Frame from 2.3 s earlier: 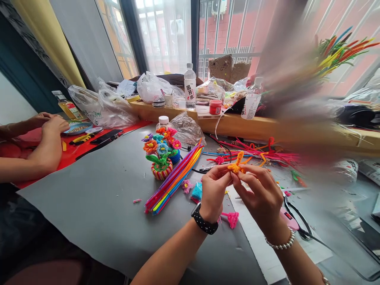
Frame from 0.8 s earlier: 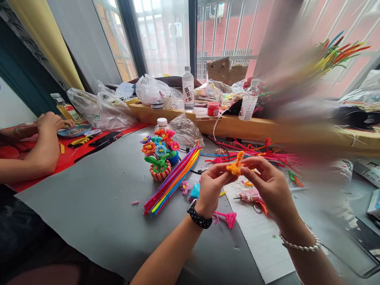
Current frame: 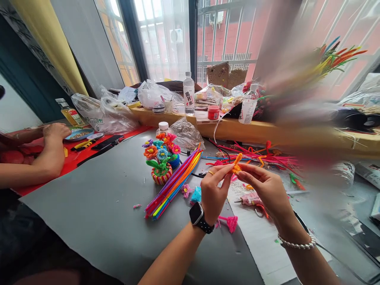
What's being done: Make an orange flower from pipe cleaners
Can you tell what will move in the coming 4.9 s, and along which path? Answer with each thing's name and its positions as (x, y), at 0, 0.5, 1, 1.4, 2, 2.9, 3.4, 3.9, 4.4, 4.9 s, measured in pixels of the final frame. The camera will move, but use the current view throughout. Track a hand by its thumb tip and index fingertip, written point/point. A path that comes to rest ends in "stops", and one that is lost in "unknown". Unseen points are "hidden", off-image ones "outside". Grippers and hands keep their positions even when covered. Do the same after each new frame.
orange pipe cleaner flower: (236, 167) (246, 171) (249, 179) (238, 170) (239, 173) (241, 173) (241, 171) (241, 173) (239, 173) (231, 166)
left hand: (233, 174)/(237, 166) (231, 169)/(231, 166) (245, 182)/(237, 175) (237, 173)/(230, 162) (240, 177)/(227, 166) (238, 175)/(238, 165) (238, 176)/(233, 167) (241, 177)/(230, 165) (241, 177)/(230, 166) (232, 171)/(223, 163)
right hand: (238, 175)/(237, 166) (251, 175)/(247, 167) (255, 181)/(245, 168) (247, 179)/(238, 161) (247, 167)/(243, 166) (243, 179)/(236, 170) (247, 175)/(240, 166) (248, 168)/(247, 170) (247, 168)/(247, 170) (260, 162)/(253, 162)

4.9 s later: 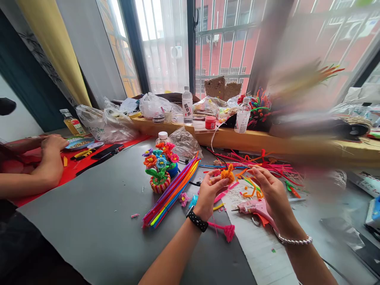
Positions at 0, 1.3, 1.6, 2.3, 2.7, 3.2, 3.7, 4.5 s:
orange pipe cleaner flower: (227, 174) (227, 174) (223, 173) (202, 157) (179, 151) (131, 155) (126, 157) (127, 157)
left hand: (228, 179)/(220, 172) (224, 179)/(223, 173) (221, 176)/(218, 171) (202, 163)/(193, 156) (179, 158)/(168, 151) (137, 160)/(118, 163) (130, 163)/(115, 167) (132, 162)/(117, 165)
right hand: (254, 170)/(248, 171) (233, 178)/(230, 179) (235, 176)/(232, 173) (249, 171)/(241, 172) (248, 172)/(241, 175) (250, 173)/(243, 176) (253, 174)/(245, 177) (254, 173)/(246, 177)

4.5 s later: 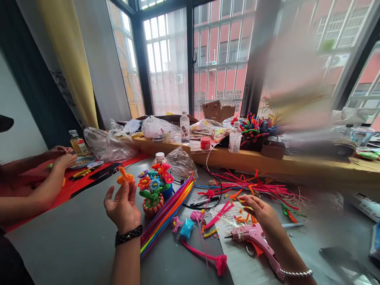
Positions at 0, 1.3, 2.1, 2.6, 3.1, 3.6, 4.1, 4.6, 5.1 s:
orange pipe cleaner flower: (125, 178) (201, 181) (226, 206) (222, 201) (221, 202) (220, 203) (218, 202) (220, 204) (221, 201)
left hand: (129, 183)/(115, 187) (197, 190)/(184, 177) (222, 203)/(221, 200) (222, 205)/(224, 205) (224, 206)/(224, 208) (222, 205)/(222, 208) (220, 204)/(220, 206) (222, 205)/(222, 208) (219, 204)/(220, 205)
right hand: (245, 195)/(239, 199) (227, 202)/(222, 197) (230, 208)/(224, 200) (229, 207)/(228, 197) (227, 210)/(222, 204) (226, 217)/(218, 208) (222, 216)/(216, 209) (225, 205)/(228, 207) (220, 207)/(224, 200)

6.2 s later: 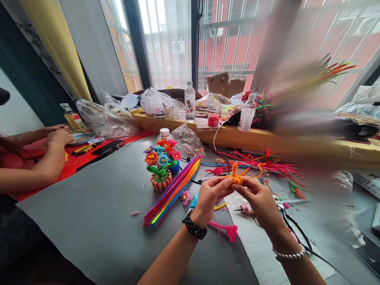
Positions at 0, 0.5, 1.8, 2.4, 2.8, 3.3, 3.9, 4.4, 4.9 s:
right hand: (234, 185)/(231, 179) (231, 186)/(228, 181) (231, 186)/(226, 182) (230, 187)/(227, 184) (233, 187)/(229, 179) (236, 186)/(236, 177) (238, 189)/(234, 184) (238, 192)/(232, 185) (244, 179)/(239, 175)

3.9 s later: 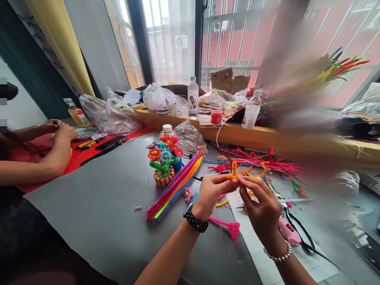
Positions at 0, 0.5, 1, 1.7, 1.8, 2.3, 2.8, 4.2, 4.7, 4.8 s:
orange pipe cleaner flower: (233, 175) (233, 176) (235, 176) (240, 191) (239, 190) (240, 194) (239, 192) (242, 197) stops
left hand: (239, 181)/(241, 178) (239, 180)/(241, 177) (238, 180)/(237, 175) (243, 194)/(243, 193) (243, 193)/(243, 193) (244, 197)/(245, 197) (246, 196)/(247, 197) stops
right hand: (242, 187)/(237, 181) (241, 189)/(236, 182) (248, 177)/(242, 172) (241, 196)/(235, 187) (241, 196)/(235, 186) (244, 198)/(237, 191) (244, 194)/(243, 196) (245, 201)/(239, 192) (244, 196)/(243, 197) (244, 195)/(243, 198)

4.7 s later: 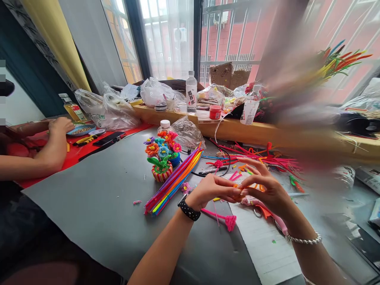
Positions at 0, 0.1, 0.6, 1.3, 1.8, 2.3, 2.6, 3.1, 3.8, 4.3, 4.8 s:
orange pipe cleaner flower: (237, 189) (238, 189) (241, 183) (240, 176) (239, 174) (239, 175) (239, 175) (240, 176) (241, 176) (246, 179) (246, 179)
left hand: (242, 192)/(245, 192) (242, 192)/(245, 192) (235, 179)/(244, 184) (236, 172)/(248, 181) (242, 179)/(247, 181) (243, 183)/(242, 173) (243, 183)/(244, 175) (244, 184)/(242, 175) (244, 184)/(238, 167) (247, 189)/(246, 173) (247, 189)/(245, 173)
right hand: (241, 190)/(239, 191) (241, 189)/(240, 192) (256, 177)/(243, 165) (243, 175)/(241, 175) (246, 173)/(244, 172) (245, 174)/(244, 173) (245, 175)/(244, 175) (247, 174)/(245, 172) (251, 176)/(249, 173) (256, 174)/(253, 173) (254, 176)/(249, 169)

